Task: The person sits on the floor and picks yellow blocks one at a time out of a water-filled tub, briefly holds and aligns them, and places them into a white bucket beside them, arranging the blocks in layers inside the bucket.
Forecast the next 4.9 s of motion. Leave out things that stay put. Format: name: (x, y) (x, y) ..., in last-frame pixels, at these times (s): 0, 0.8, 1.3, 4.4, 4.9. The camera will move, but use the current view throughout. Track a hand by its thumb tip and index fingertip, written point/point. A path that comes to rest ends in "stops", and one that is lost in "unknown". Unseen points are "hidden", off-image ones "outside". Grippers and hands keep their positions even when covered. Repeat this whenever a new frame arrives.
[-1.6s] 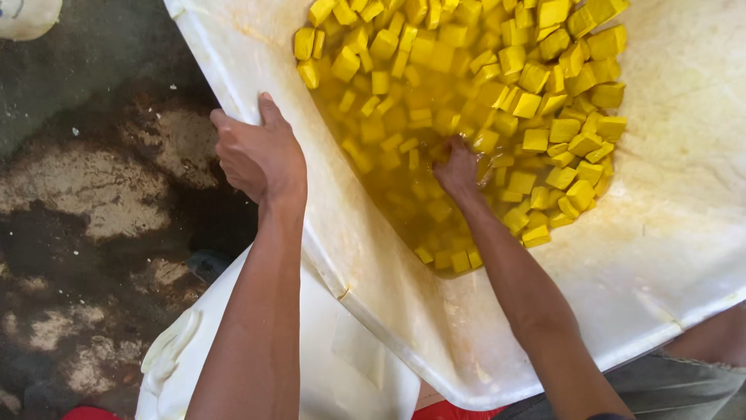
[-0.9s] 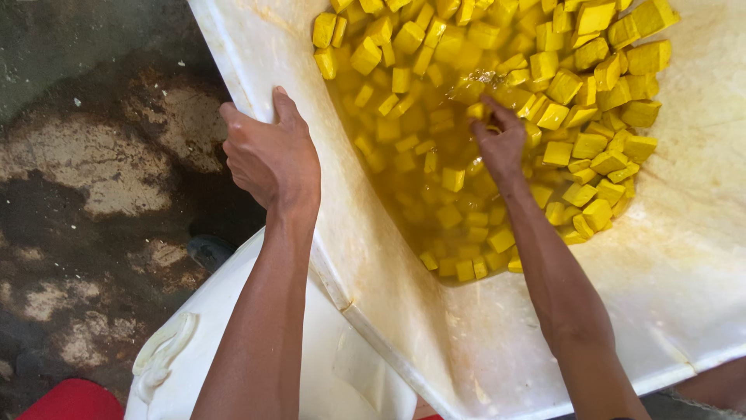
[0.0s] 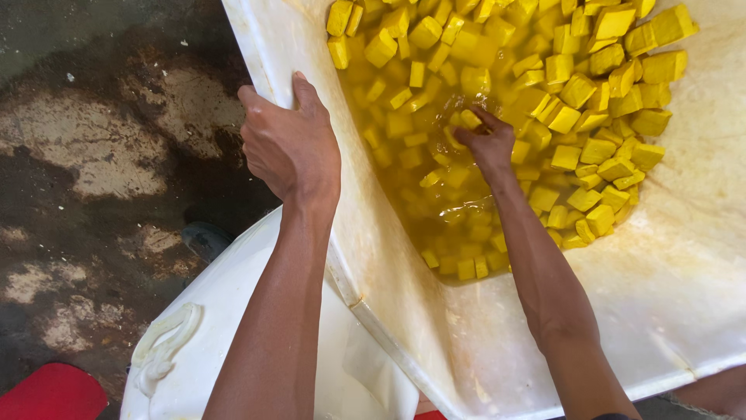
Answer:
bunch of yellow blocks: (466, 121) (428, 137) (429, 133) hidden hidden
right hand: (450, 125)/(465, 97) (415, 147)/(431, 105) (409, 140)/(439, 104) (287, 283)/(282, 253) (275, 292)/(270, 268)

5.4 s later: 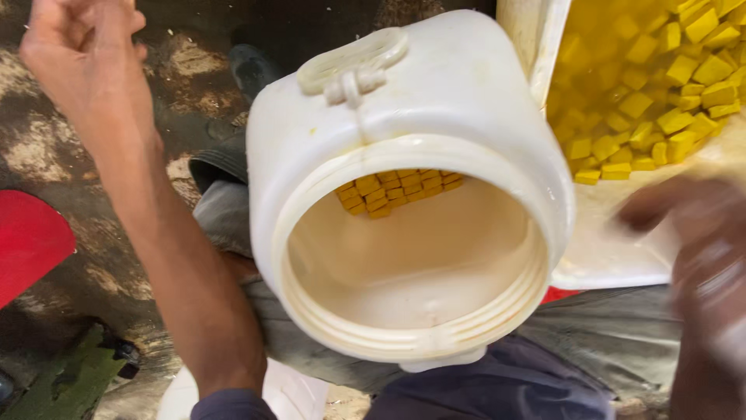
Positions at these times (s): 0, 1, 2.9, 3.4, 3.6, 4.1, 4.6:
left hand: outside (110, 17)/(120, 20) unknown
right hand: (607, 213)/(586, 187) (506, 148)/(511, 143) (381, 132)/(382, 117) (367, 161)/(368, 154) (364, 156)/(365, 152) (350, 292)/(351, 284) (637, 100)/(629, 92)

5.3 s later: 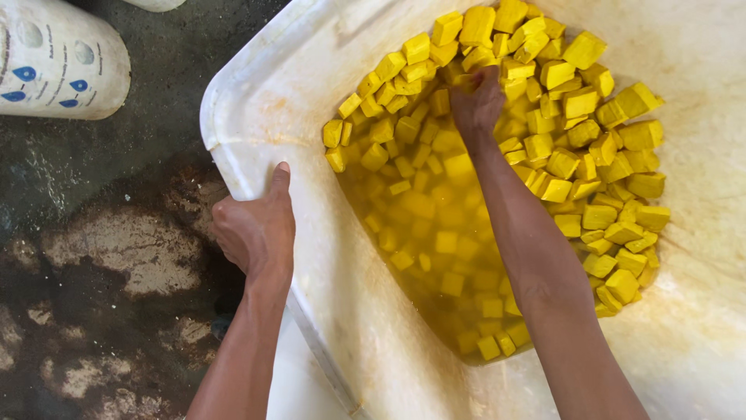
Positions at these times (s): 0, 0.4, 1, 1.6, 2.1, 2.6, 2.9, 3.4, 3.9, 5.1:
bunch of yellow blocks: hidden hidden (466, 112) (451, 125) (408, 126) (414, 139) (421, 126) (441, 137) (425, 162) (395, 202)
left hand: (287, 169)/(263, 197) (291, 167)/(271, 199) (290, 166)/(272, 194) (287, 164)/(272, 193) (288, 163)/(274, 193) (286, 164)/(274, 193) (286, 164)/(274, 193) (287, 163)/(275, 190) (286, 161)/(276, 188) (291, 155)/(275, 181)
right hand: (462, 81)/(480, 74) (439, 118)/(426, 105) (459, 122)/(455, 100) (442, 126)/(449, 106) (415, 143)/(396, 135) (431, 145)/(402, 131) (426, 140)/(414, 109) (436, 152)/(439, 121) (436, 180)/(417, 152) (389, 218)/(402, 182)

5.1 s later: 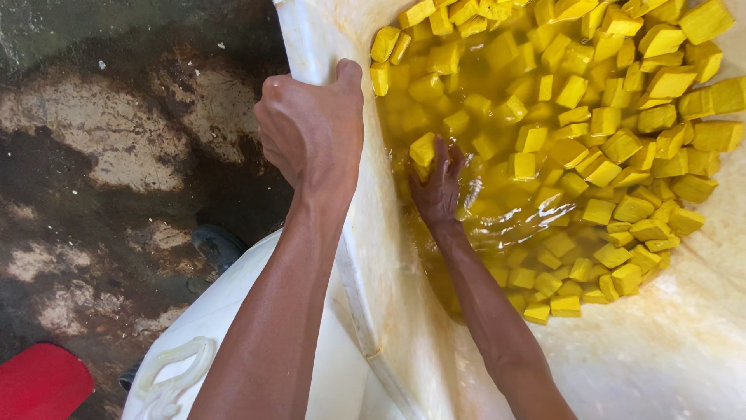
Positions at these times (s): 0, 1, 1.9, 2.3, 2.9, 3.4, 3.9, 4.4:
bunch of yellow blocks: (424, 153) outside outside outside outside outside outside outside
left hand: (349, 65)/(317, 95) outside/(444, 385) outside outside outside outside outside outside
right hand: (411, 168)/(440, 132) outside outside outside outside outside outside outside

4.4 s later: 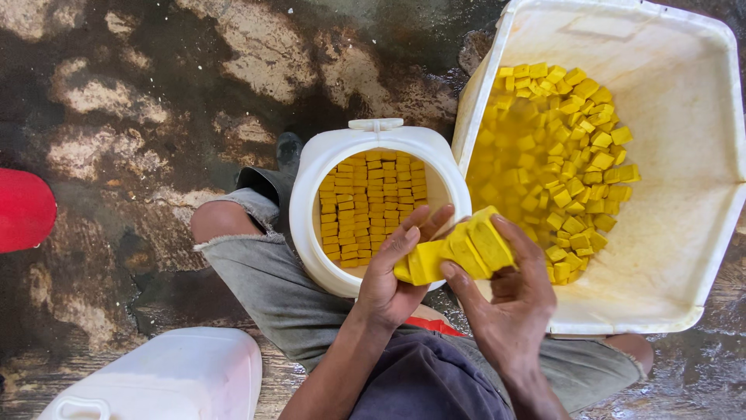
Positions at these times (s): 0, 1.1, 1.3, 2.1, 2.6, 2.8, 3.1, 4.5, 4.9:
bunch of yellow blocks: (457, 251) (445, 228) (385, 234) hidden hidden hidden hidden hidden hidden
left hand: (413, 231)/(431, 211) (294, 157)/(327, 136) (258, 92)/(281, 84) (288, 85)/(296, 99) (286, 89)/(294, 89) (278, 93)/(281, 89) (372, 78)/(368, 65) (474, 103)/(453, 108) (477, 101)/(456, 108)
right hand: (447, 274)/(494, 221) (425, 268)/(444, 186) (379, 261)/(378, 205) (348, 274)/(353, 253) (354, 242)/(356, 230) (332, 246)/(329, 230) (514, 233)/(512, 222) (496, 213)/(491, 200) (471, 203)/(491, 194)

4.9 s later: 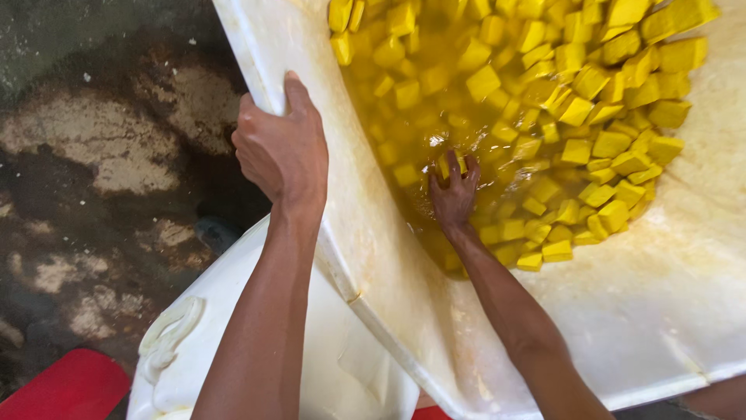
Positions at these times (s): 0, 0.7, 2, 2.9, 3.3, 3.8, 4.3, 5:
bunch of yellow blocks: (452, 167) (405, 171) (399, 138) outside hidden hidden hidden hidden
left hand: (293, 76)/(281, 101) (298, 75)/(289, 100) (301, 78)/(291, 100) (57, 229)/(83, 218) outside/(31, 294) outside outside outside/(12, 319)
right hand: (431, 160)/(449, 135) (389, 176)/(403, 143) (373, 152)/(410, 103) outside/(265, 406) (271, 335)/(266, 274) (298, 323)/(293, 279) (318, 309)/(315, 274) (317, 310)/(317, 288)

